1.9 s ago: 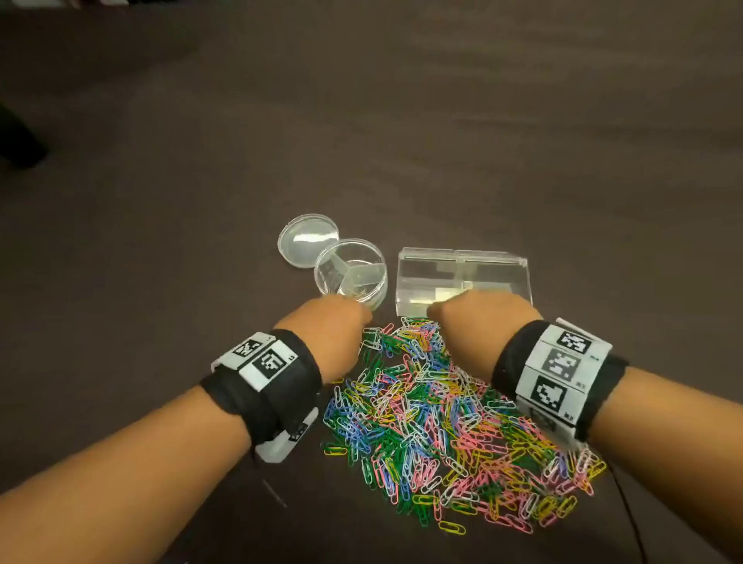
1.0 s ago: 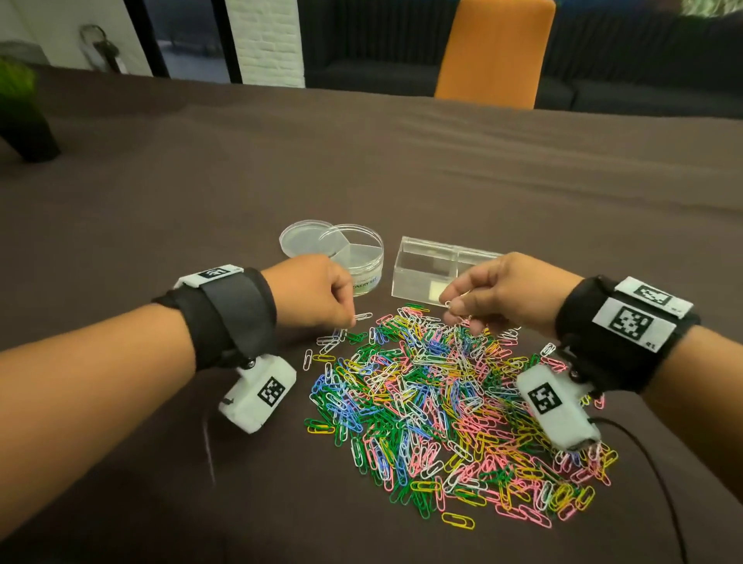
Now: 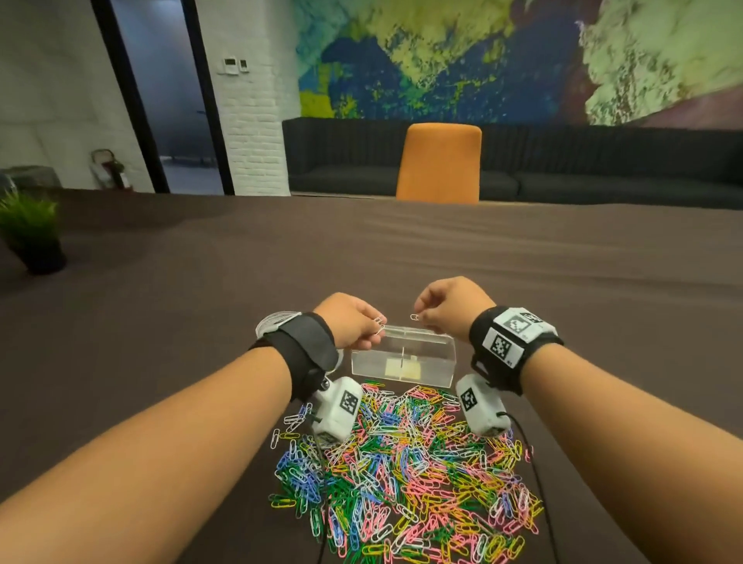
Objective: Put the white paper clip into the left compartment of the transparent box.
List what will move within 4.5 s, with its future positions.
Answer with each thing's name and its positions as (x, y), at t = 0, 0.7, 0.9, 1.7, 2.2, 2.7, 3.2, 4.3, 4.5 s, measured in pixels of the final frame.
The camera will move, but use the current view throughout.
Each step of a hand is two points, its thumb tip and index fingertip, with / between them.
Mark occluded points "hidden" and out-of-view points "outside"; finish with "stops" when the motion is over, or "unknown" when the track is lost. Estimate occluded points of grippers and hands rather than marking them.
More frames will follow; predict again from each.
white paper clip: hidden hidden hidden (275, 437) (275, 437) (277, 432) (345, 329) hidden hidden
left hand: (375, 328)/(383, 326) (346, 382)/(353, 381) (345, 397)/(349, 394) (309, 384)/(302, 387) (271, 386)/(285, 392) (272, 436)/(269, 428) (338, 328)/(332, 333) (307, 425)/(303, 410) (300, 419)/(301, 416)
right hand: (423, 318)/(417, 317) (480, 382)/(464, 386) (466, 402)/(449, 399) (452, 399)/(458, 400) (467, 396)/(468, 400) (416, 331)/(405, 331) (417, 330)/(409, 335) (417, 387)/(397, 380) (383, 377)/(385, 387)

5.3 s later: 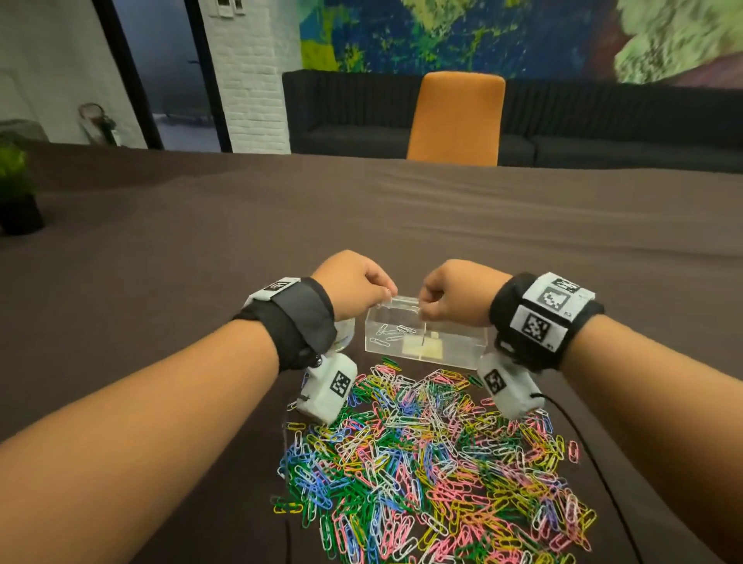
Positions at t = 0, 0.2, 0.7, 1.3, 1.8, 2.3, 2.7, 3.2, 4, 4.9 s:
white paper clip: hidden hidden (297, 403) (297, 403) (304, 404) (333, 353) hidden hidden hidden hidden
left hand: (387, 293)/(395, 294) (386, 293)/(392, 294) (341, 361)/(338, 362) (322, 373)/(326, 371) (301, 407)/(287, 403) (347, 338)/(353, 332) (382, 373)/(370, 365) (375, 336)/(367, 329) (371, 326)/(375, 332) (375, 386)/(368, 379)
right hand: (419, 311)/(426, 316) (415, 304)/(418, 312) (398, 348)/(396, 357) (410, 377)/(401, 387) (405, 359)/(402, 340) (400, 325)/(410, 341) (416, 373)/(417, 377) (413, 390)/(423, 391) (423, 336)/(411, 341) (400, 383)/(382, 381)

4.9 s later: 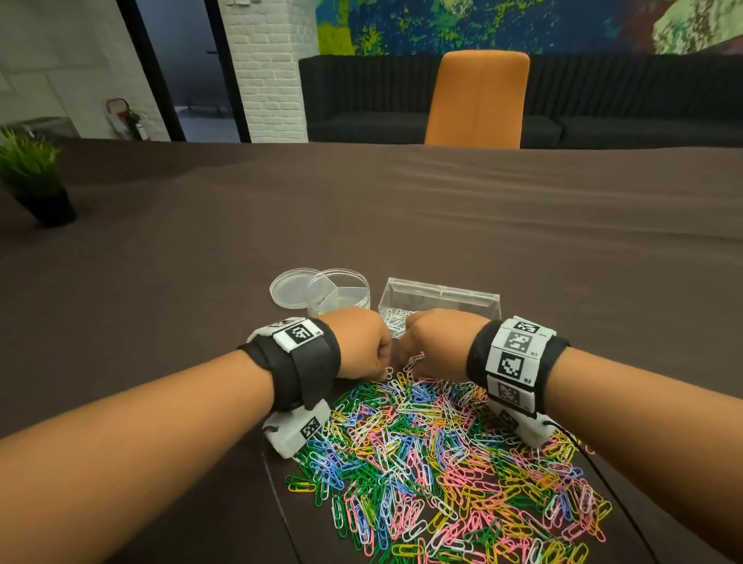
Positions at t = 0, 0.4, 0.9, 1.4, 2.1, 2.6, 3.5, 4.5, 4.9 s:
left hand: (388, 373)/(381, 367) (385, 333)/(381, 337) (388, 282)/(398, 287) (351, 360)/(356, 362) (324, 346)/(339, 349) (346, 332)/(362, 344) (345, 328)/(349, 332) (382, 308)/(371, 320) (425, 286)/(422, 279)
right hand: (413, 371)/(395, 369) (413, 339)/(416, 340) (416, 288)/(411, 281) (437, 352)/(428, 363) (426, 351)/(424, 353) (405, 335)/(407, 345) (406, 314)/(394, 308) (416, 269)/(410, 279) (441, 277)/(430, 271)

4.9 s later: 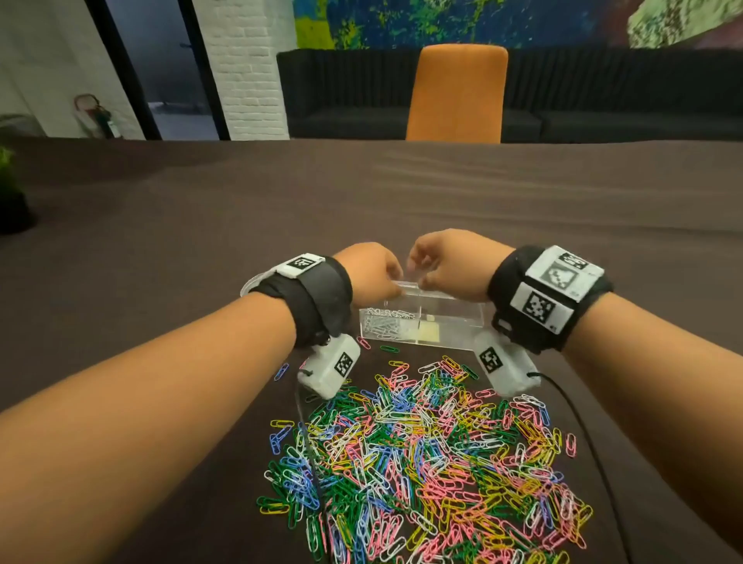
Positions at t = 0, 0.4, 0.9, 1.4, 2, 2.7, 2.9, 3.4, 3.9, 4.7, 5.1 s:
left hand: (403, 289)/(400, 281) (399, 365)/(394, 363) (386, 363)/(386, 369) (374, 374)/(376, 378) (389, 371)/(385, 370) (393, 361)/(393, 366) (389, 360)/(385, 370) (372, 378)/(366, 387) (372, 378)/(374, 376) (402, 389)/(400, 384) (411, 419)/(397, 408)
right hand: (419, 280)/(408, 273) (426, 375)/(414, 367) (456, 356)/(455, 347) (440, 368)/(443, 371) (433, 371)/(437, 371) (435, 371)/(438, 363) (436, 360)/(442, 364) (415, 376)/(408, 387) (437, 345)/(421, 345) (424, 374)/(434, 376) (428, 379)/(433, 380)

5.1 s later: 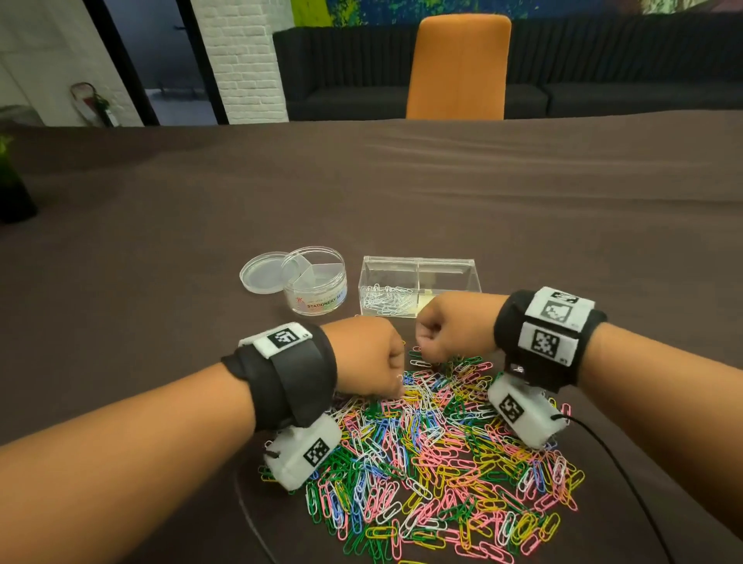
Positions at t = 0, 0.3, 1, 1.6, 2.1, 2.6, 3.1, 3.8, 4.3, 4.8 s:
linked white paper clips: hidden (393, 349) (375, 356) (368, 321) (381, 268) hidden hidden hidden hidden hidden
white paper clip: hidden hidden hidden hidden hidden hidden hidden (525, 339) (530, 333) (536, 327)
left hand: (407, 391)/(394, 381) (388, 353)/(382, 354) (361, 368)/(363, 362) (365, 329)/(364, 323) (377, 262)/(385, 261) (402, 319)/(408, 326) (381, 355)/(385, 350) (371, 349)/(393, 347) (396, 334)/(428, 329) (395, 366)/(393, 357)
right hand: (424, 353)/(429, 354) (435, 332)/(436, 337) (423, 341)/(426, 344) (418, 351)/(426, 357) (399, 246)/(392, 257) (457, 323)/(443, 331) (441, 350)/(434, 343) (529, 334)/(520, 334) (520, 371)/(515, 360) (539, 328)/(535, 319)

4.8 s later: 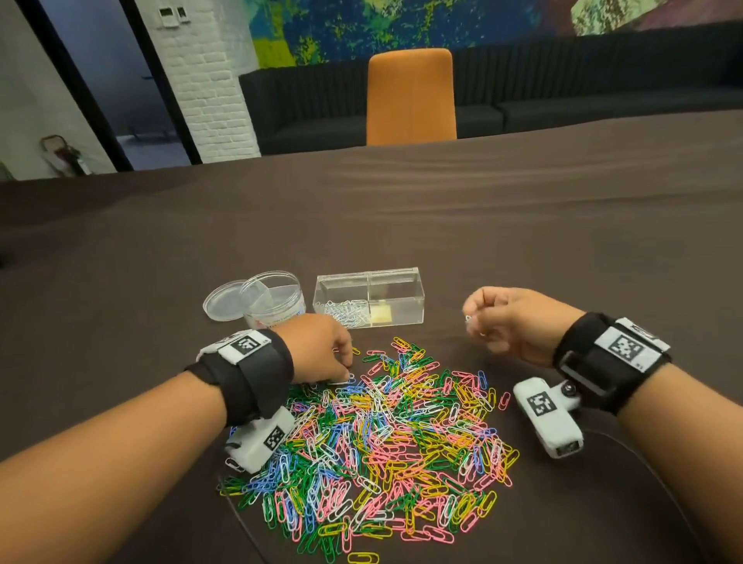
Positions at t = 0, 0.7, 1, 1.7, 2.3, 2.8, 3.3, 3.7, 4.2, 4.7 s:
white paper clip: hidden hidden (352, 347) (309, 334) hidden hidden hidden hidden hidden hidden
left hand: (348, 374)/(346, 366) (354, 340)/(365, 332) (355, 324)/(368, 327) (330, 310)/(344, 321) (324, 285)/(334, 276) (303, 261)/(318, 254) (327, 293)/(320, 301) (324, 293)/(319, 303) (320, 297)/(321, 305) (320, 299)/(321, 307)
right hand: (473, 325)/(466, 316) (434, 330)/(423, 341) (409, 347)/(421, 345) (395, 369)/(394, 354) (388, 304)/(386, 294) (357, 264)/(332, 260) (358, 283)/(360, 280) (358, 296)/(359, 288) (359, 292)/(365, 292) (360, 296)/(365, 294)

